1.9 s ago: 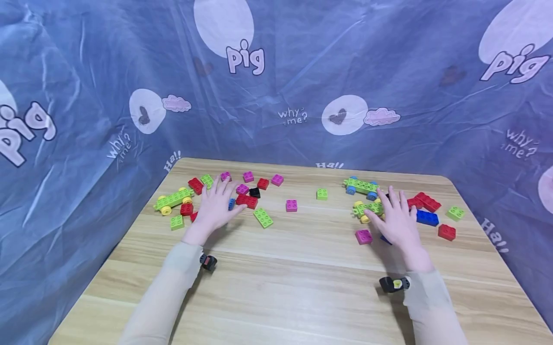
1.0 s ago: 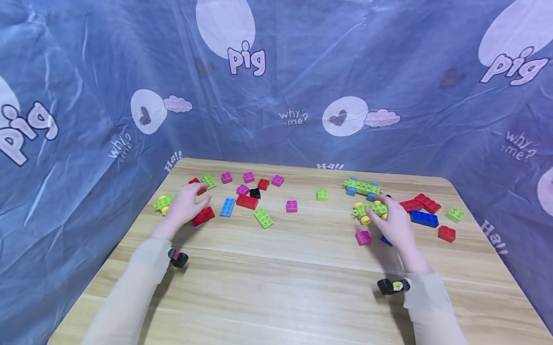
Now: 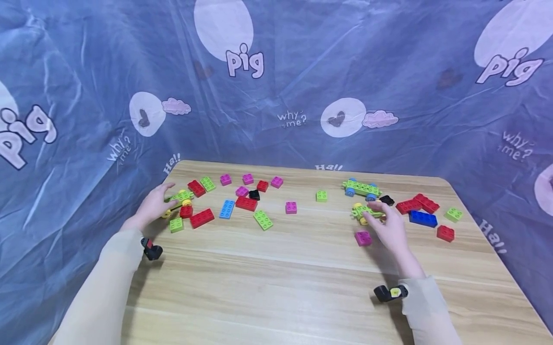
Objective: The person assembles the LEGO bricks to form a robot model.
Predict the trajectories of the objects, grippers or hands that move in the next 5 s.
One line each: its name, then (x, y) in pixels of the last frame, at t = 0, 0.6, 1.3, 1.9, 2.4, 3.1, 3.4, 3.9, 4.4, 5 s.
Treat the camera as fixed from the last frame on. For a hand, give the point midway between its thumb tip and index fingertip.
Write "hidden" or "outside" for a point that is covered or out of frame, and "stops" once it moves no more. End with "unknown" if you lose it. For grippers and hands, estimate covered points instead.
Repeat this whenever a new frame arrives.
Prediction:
green LEGO car base with yellow wheels: (176, 199) (177, 199) (179, 197) (177, 190) (196, 182) (234, 187) (248, 194) (269, 207) (283, 219) (289, 228)
left hand: (177, 192) (178, 198) (179, 199) (177, 190) (197, 182) (241, 187) (255, 194) (276, 210) (292, 223) (297, 232)
right hand: (374, 209) (367, 210) (361, 211) (358, 212) (348, 201) (310, 205) (303, 207) (299, 213) (302, 218) (304, 225)

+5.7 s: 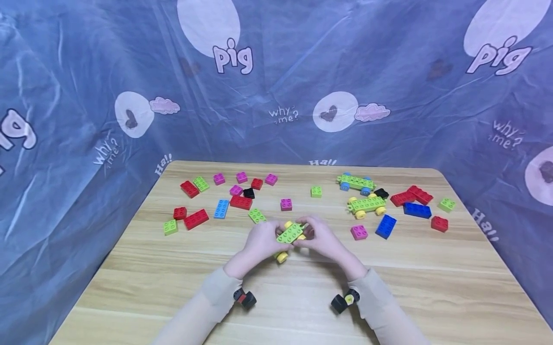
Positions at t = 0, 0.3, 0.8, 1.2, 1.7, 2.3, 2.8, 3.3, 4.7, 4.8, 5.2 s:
green LEGO car base with yellow wheels: (286, 238) (287, 240) (285, 243) (285, 245) (284, 249) stops
left hand: (295, 241) (296, 244) (294, 247) (294, 249) (287, 242) (286, 250) stops
right hand: (300, 234) (300, 237) (298, 240) (299, 240) (296, 241) (295, 242) (295, 242) (296, 242) (298, 226) (297, 222) (297, 213)

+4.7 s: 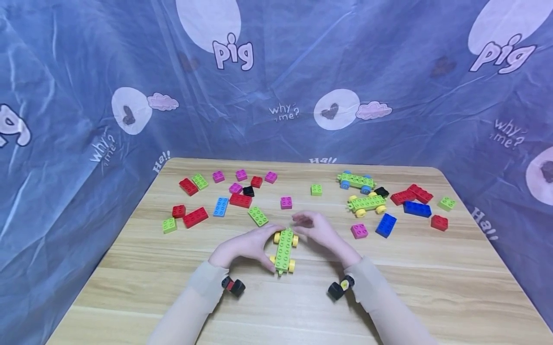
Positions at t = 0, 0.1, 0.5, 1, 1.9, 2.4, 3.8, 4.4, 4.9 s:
magenta square LEGO brick: (286, 202) (286, 202) (286, 202) (286, 202) (285, 202) (285, 201) (290, 214) (290, 229) (287, 234)
right hand: (298, 224) (298, 221) (297, 212) (295, 204) (291, 204) (291, 203) (295, 217) (294, 234) (292, 240)

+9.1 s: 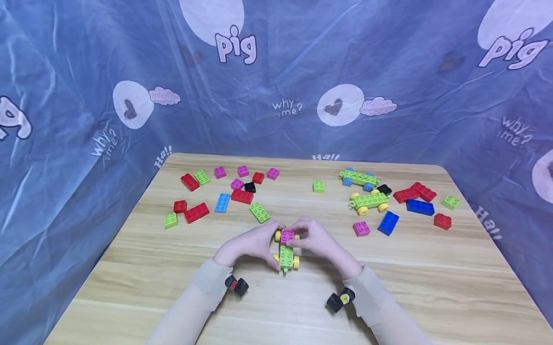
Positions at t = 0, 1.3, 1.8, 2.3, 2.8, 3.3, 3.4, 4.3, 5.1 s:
lime green rectangular LEGO plate: (260, 213) (260, 213) (260, 213) (260, 213) (260, 213) (260, 213) (261, 213) (278, 217) (286, 234)
left hand: (289, 250) (278, 226) (266, 216) (266, 213) (266, 214) (267, 214) (267, 215) (282, 218) (293, 235)

